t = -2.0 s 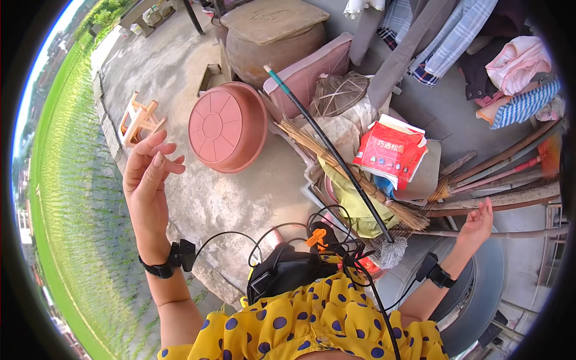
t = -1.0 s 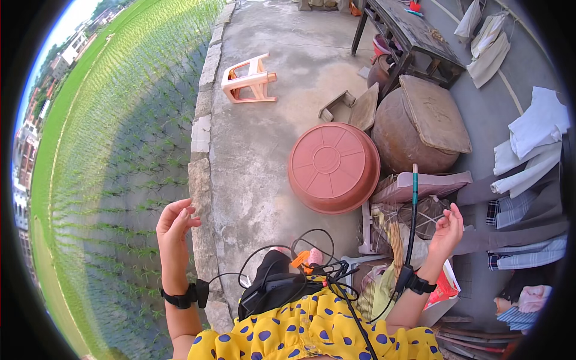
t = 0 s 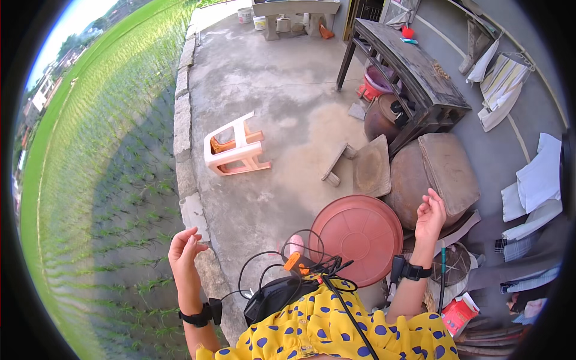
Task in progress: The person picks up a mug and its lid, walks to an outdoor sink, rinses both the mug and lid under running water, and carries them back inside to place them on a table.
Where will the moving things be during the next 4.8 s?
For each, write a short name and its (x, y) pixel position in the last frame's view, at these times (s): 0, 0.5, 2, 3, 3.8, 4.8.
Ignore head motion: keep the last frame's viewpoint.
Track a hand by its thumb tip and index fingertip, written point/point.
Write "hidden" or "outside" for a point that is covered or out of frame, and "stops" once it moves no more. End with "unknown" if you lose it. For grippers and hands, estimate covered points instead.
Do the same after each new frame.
left hand: (191, 235)/(193, 227) (206, 123)/(209, 120) (266, 15)/(268, 17) outside outside outside
right hand: (432, 195)/(431, 186) (411, 137)/(410, 132) (356, 19)/(356, 20) (349, 4)/(349, 5) (351, 0)/(352, 1) outside

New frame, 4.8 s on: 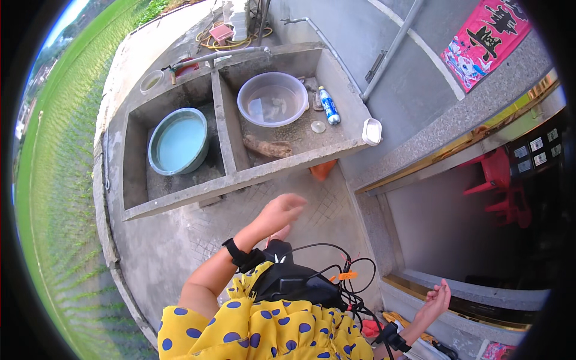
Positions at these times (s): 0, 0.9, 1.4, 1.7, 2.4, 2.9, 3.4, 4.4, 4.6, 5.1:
left hand: (300, 206)/(302, 200) (312, 186)/(313, 184) (318, 173)/(321, 172) (334, 177)/(337, 176) (385, 186)/(382, 184) (363, 132)/(356, 129) (362, 132)/(356, 135) (361, 132)/(357, 137) stops
right hand: (445, 283)/(444, 278) (441, 247)/(439, 243) (436, 259)/(434, 254) (433, 280)/(432, 276) (462, 267)/(460, 264) (462, 244)/(459, 242) (461, 234)/(458, 233) (458, 241)/(455, 239) (456, 242)/(453, 241) (453, 239)/(450, 237)

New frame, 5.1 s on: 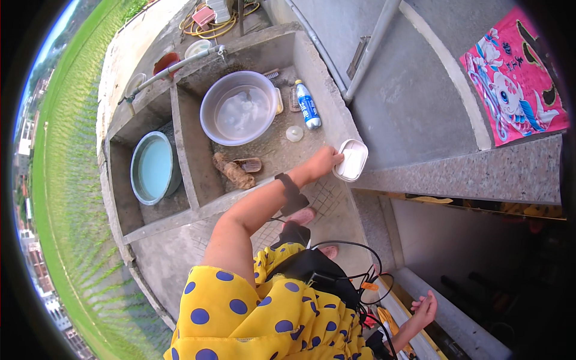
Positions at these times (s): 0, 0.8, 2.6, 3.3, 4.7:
white plastic soap dish: (351, 160) (396, 247) outside outside outside
left hand: (343, 156)/(337, 163) (395, 236)/(387, 232) (415, 343)/(415, 341) (408, 346)/(409, 343) (386, 348)/(387, 342)
right hand: (430, 294)/(429, 288) (399, 270)/(394, 262) outside outside outside

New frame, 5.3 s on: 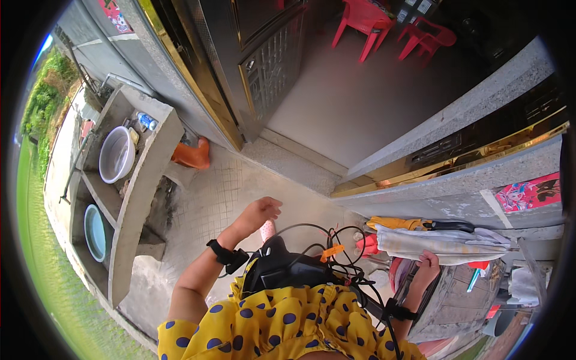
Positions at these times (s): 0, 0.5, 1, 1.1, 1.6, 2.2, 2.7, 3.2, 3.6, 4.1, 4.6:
left hand: (275, 207)/(280, 204) (216, 198)/(222, 197) (225, 165)/(229, 165) (234, 150)/(238, 150) (272, 78)/(274, 79) (312, 40)/(313, 43) (353, 21)/(353, 24) (365, 12)/(366, 14) (385, 15)/(385, 18) (419, 24)/(419, 26) (440, 31)/(441, 34)
right hand: (425, 258)/(424, 250) (367, 192)/(361, 186) (358, 120)/(351, 116) (360, 103)/(353, 99) (382, 65)/(376, 60) (413, 75)/(409, 70) (428, 67)/(425, 63) (430, 56)/(429, 53) (441, 63)/(440, 60) (459, 73)/(459, 71) (472, 75)/(472, 74)

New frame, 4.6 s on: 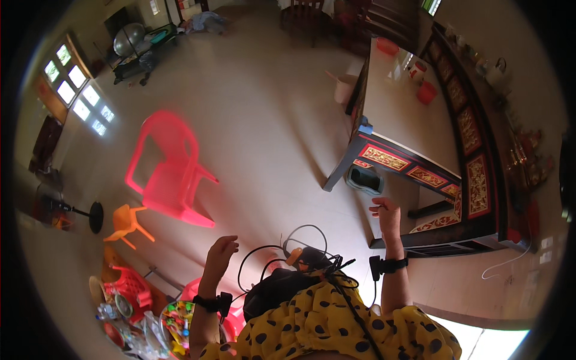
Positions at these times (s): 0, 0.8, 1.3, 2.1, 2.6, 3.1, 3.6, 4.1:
white patterned mug with red handle: (417, 73) (417, 73) (417, 73) (417, 73) (412, 72) (369, 43) (359, 39) (360, 40)
round red mug lid: (420, 66) (420, 66) (420, 66) (420, 66) (418, 67) (375, 37) (362, 24) (352, 20)
left hand: (233, 242)/(236, 236) (251, 119)/(254, 119) (274, 70)/(277, 73) (315, 52)/(316, 54) (328, 42)/(330, 44) (365, 32)/(369, 27) (363, 37)/(366, 26) (351, 19)/(352, 24)
right hand: (380, 207)/(372, 199) (369, 113)/(364, 106) (380, 87)/(377, 82) (414, 77)/(412, 82) (415, 78)/(410, 80) (376, 52)/(371, 56) (364, 46)/(359, 52) (365, 49)/(360, 54)

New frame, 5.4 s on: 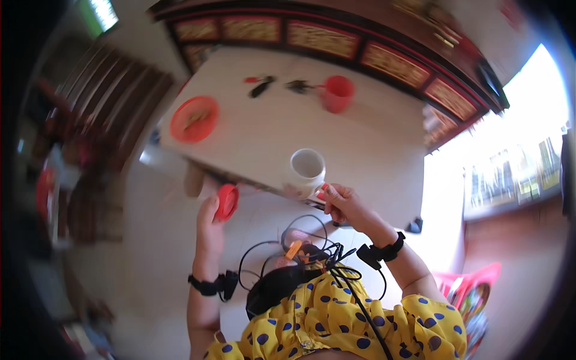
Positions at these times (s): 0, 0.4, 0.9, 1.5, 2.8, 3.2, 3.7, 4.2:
white patterned mug with red handle: (305, 173) (374, 219) (444, 266) (477, 262) (512, 191) (513, 173) (511, 151) (507, 129)
round red mug lid: (227, 202) (286, 212) (416, 237) (478, 225) (503, 155) (507, 142) (503, 131) (497, 110)
left hand: (212, 196)/(223, 190) (275, 198)/(285, 197) (418, 227)/(410, 220) (478, 217)/(471, 218) (502, 149)/(497, 153) (506, 138)/(501, 140) (501, 127)/(498, 129) (495, 108)/(493, 110)
right hand: (327, 184)/(322, 198) (388, 236)/(372, 241) (445, 280)/(432, 285) (477, 275)/(466, 274) (513, 199)/(509, 202) (515, 180)/(511, 182) (513, 156)/(510, 160) (510, 134)/(508, 138)

